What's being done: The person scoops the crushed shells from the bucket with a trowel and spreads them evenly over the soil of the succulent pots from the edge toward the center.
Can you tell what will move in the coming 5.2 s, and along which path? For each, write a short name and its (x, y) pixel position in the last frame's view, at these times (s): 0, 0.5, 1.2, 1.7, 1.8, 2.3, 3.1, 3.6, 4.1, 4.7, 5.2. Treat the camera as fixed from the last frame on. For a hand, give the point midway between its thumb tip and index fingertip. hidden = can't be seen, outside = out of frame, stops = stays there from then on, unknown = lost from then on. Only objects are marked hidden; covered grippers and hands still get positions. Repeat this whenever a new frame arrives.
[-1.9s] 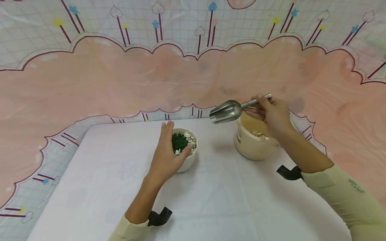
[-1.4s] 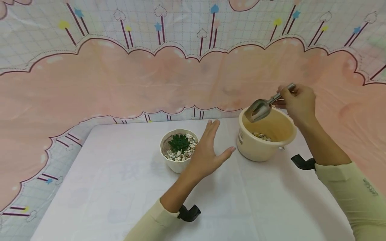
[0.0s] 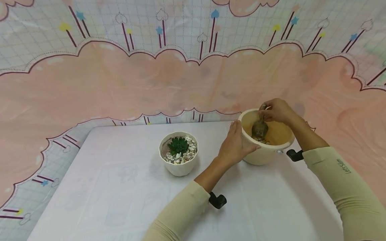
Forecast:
metal trowel: (261, 126) (262, 128) (268, 133) (261, 137) (259, 137) (259, 137) (259, 135) (261, 128) (269, 122) (273, 120) (274, 120)
right hand: (254, 114) (257, 116) (264, 120) (258, 125) (256, 126) (256, 127) (259, 123) (268, 116) (282, 115) (287, 115) (289, 115)

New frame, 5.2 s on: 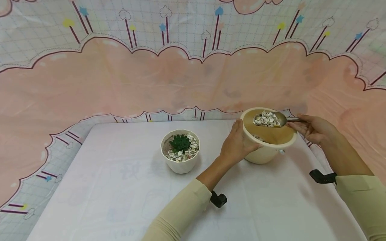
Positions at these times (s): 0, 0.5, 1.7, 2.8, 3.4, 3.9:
metal trowel: (277, 120) (273, 116) (218, 117) (206, 125) stops
left hand: (247, 131) (246, 130) (185, 139) (172, 147) stops
right hand: (292, 115) (288, 112) (231, 108) (217, 112) stops

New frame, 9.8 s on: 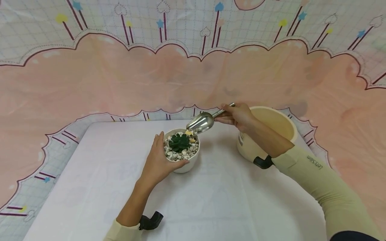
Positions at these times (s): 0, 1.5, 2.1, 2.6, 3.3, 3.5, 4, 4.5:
metal trowel: (204, 121) (198, 119) (197, 120) (207, 118) (218, 130) (230, 124) (277, 116) (264, 137)
right hand: (217, 106) (210, 106) (210, 106) (221, 105) (231, 115) (247, 109) (292, 99) (261, 122)

